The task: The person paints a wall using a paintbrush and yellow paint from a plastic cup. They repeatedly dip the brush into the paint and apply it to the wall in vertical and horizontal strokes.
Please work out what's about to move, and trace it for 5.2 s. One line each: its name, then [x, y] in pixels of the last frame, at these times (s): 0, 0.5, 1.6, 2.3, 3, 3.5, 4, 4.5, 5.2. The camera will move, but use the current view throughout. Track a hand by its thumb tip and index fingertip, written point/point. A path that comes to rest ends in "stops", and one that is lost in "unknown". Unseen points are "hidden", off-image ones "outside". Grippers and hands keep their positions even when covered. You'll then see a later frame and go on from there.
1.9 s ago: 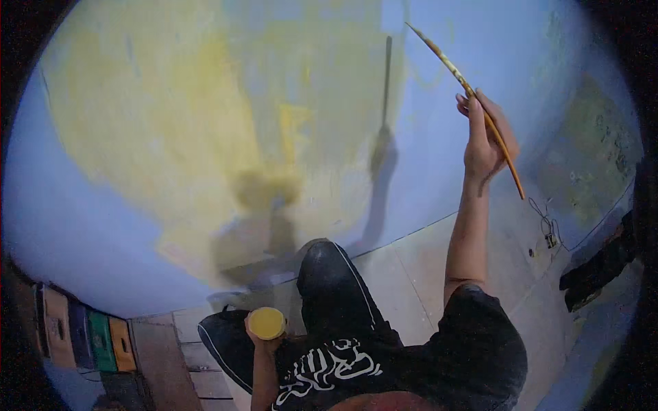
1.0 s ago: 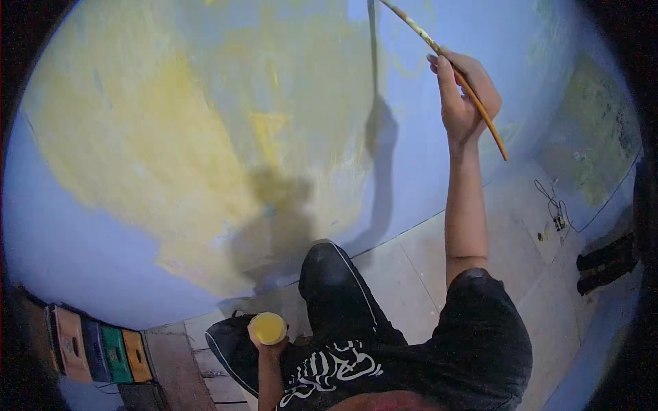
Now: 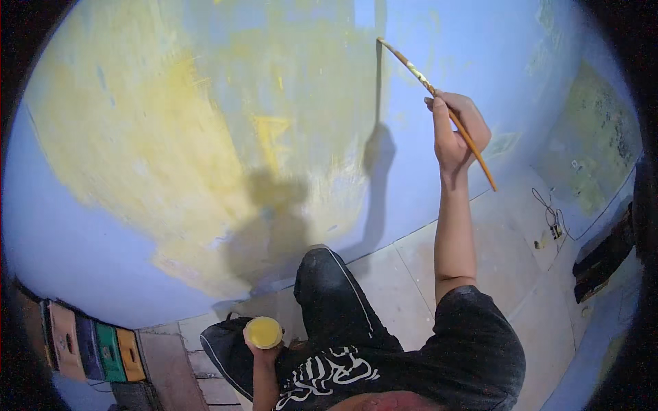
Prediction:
long wooden paintbrush: [444, 105] [442, 106] [428, 89] [460, 84] [469, 43] [487, 62] [470, 44] [434, 55] [382, 192]
left hand: [247, 327]/[260, 321] [249, 328]/[261, 318] [240, 327]/[255, 317] [244, 339]/[261, 334] [246, 341]/[271, 334] [234, 333]/[258, 323] [235, 328]/[259, 321] [236, 325]/[259, 319] [242, 337]/[260, 320]
right hand: [443, 93]/[440, 92] [440, 94]/[437, 93] [422, 80]/[419, 79] [456, 70]/[453, 69] [460, 33]/[454, 30] [476, 46]/[470, 45] [460, 22]/[450, 19] [428, 45]/[421, 46] [406, 188]/[394, 188]

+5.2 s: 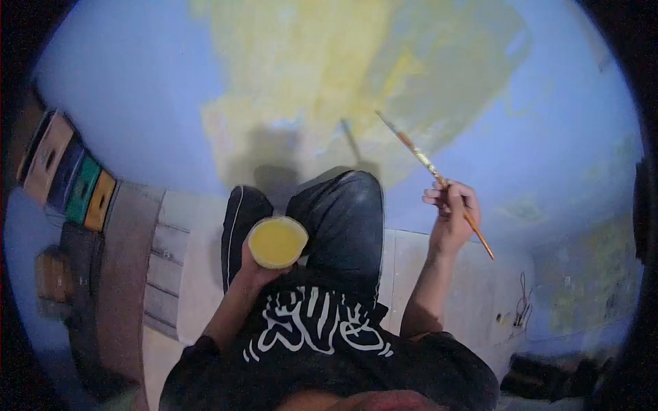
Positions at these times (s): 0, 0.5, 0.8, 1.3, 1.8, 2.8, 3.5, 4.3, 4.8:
long wooden paintbrush: [440, 180] [402, 227] [378, 251] [385, 237] [344, 209] [395, 210] [404, 209] [399, 207] [400, 204]
plastic cup of yellow paint: [277, 242] [292, 244] [298, 244] [285, 242] [298, 236] [304, 242] [310, 247] [308, 246] [300, 246]
left hand: [259, 228]/[281, 223] [269, 241]/[284, 231] [272, 229]/[290, 222] [265, 224]/[292, 222] [271, 214]/[289, 215] [278, 223]/[300, 229] [281, 227]/[303, 234] [281, 227]/[301, 233] [275, 226]/[295, 231]
right hand: [456, 187]/[448, 182] [443, 238]/[439, 224] [394, 264]/[404, 247] [373, 242]/[375, 239] [338, 214]/[340, 208] [430, 191]/[423, 199] [434, 189]/[428, 197] [421, 199]/[416, 196] [425, 200]/[418, 196]

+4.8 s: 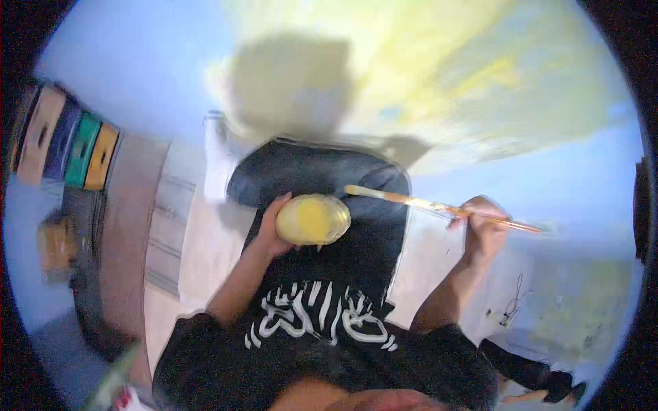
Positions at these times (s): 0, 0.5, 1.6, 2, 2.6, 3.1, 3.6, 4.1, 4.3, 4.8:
long wooden paintbrush: [448, 210] [590, 250] [626, 229] [628, 228] [623, 230] [624, 229] [624, 233] [624, 240] [620, 229] hidden
plastic cup of yellow paint: [313, 220] [279, 210] [276, 208] [276, 210] [279, 213] [276, 211] [273, 212] [268, 209] [265, 208] [265, 203]
left hand: [286, 193]/[309, 201] [262, 195]/[285, 192] [263, 196]/[288, 197] [260, 198]/[283, 197] [269, 207]/[285, 202] [259, 200]/[284, 198] [263, 204]/[283, 201] [255, 201]/[276, 198] [256, 202]/[276, 199] [248, 198]/[272, 195]
right hand: [479, 215]/[471, 207] [591, 253]/[593, 249] [631, 216]/[628, 211] [634, 217]/[631, 212] [631, 213]/[628, 211] [631, 215]/[627, 212] [633, 218]/[629, 216] [631, 224]/[626, 221] [626, 216]/[621, 214] unknown

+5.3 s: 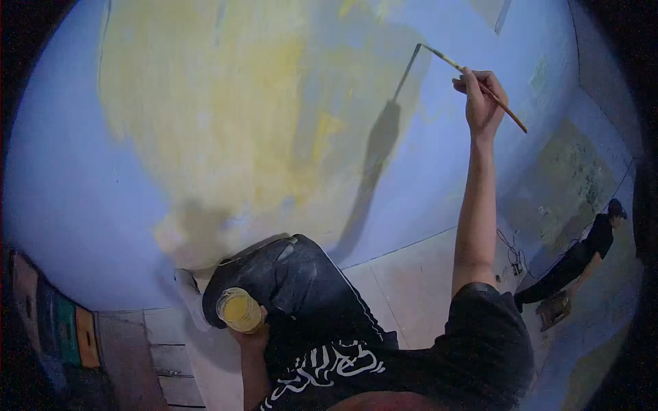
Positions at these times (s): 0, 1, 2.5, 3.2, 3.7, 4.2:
long wooden paintbrush: [478, 82] [469, 112] [440, 157] [452, 133] [391, 207] [321, 264]
plastic cup of yellow paint: [240, 310] [242, 315] [251, 312] [250, 308] [249, 306] [258, 306]
left hand: [227, 314]/[243, 301] [260, 313]/[246, 306] [247, 305]/[251, 297] [248, 303]/[250, 295] [256, 304]/[247, 295] [236, 298]/[252, 290]
right hand: [466, 73]/[464, 81] [460, 100]/[458, 108] [440, 144]/[437, 150] [449, 122]/[445, 128] [391, 203]/[390, 207] [323, 263]/[324, 260]

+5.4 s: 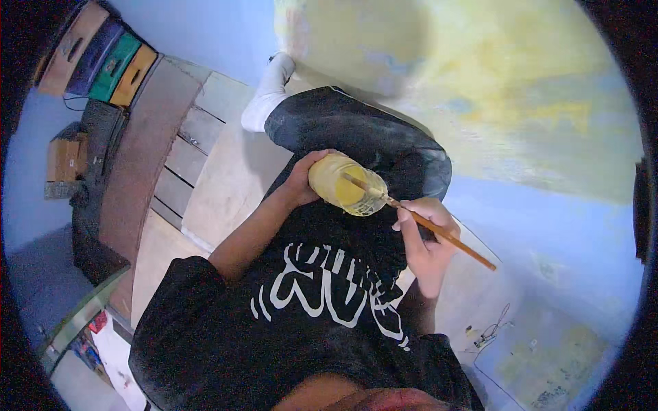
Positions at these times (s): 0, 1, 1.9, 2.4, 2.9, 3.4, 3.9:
long wooden paintbrush: [416, 217] [465, 213] [473, 209] [471, 206] [614, 262] hidden hidden
plastic cup of yellow paint: [347, 184] [347, 179] [347, 181] [336, 182] [325, 167] [326, 166] [335, 174]
left hand: [322, 149]/[344, 155] [325, 146]/[345, 161] [328, 147]/[346, 163] [318, 147]/[338, 159] [307, 144]/[334, 151] [310, 144]/[335, 150] [326, 172]/[343, 161]
right hand: [404, 209]/[406, 206] [496, 215]/[488, 215] [496, 198]/[488, 210] [502, 208]/[491, 214] [608, 270]/[614, 267] unknown

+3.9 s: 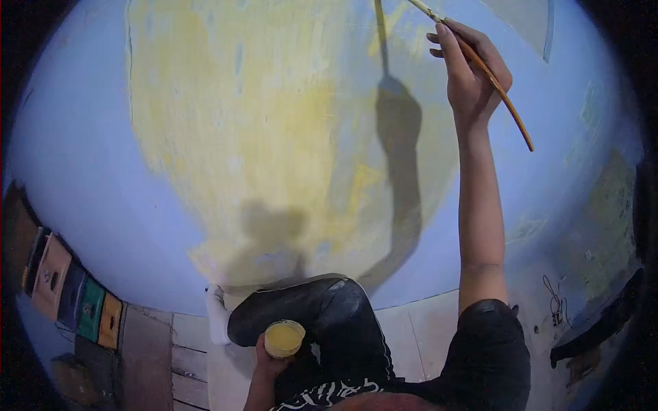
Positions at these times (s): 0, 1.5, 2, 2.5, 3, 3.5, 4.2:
long wooden paintbrush: [477, 59] [464, 51] [466, 47] [472, 26] [479, 40] [484, 30] [486, 61]
left hand: [275, 341]/[285, 328] [264, 331]/[284, 324] [271, 338]/[286, 327] [263, 330]/[284, 323] [264, 337]/[281, 324] [271, 337]/[284, 325] [256, 335]/[276, 327]
right hand: [443, 27]/[443, 20] [440, 29]/[440, 24] [445, 27]/[448, 25] [453, 8]/[452, 13] [456, 19]/[454, 24] [458, 9]/[456, 15] [461, 34]/[456, 42]

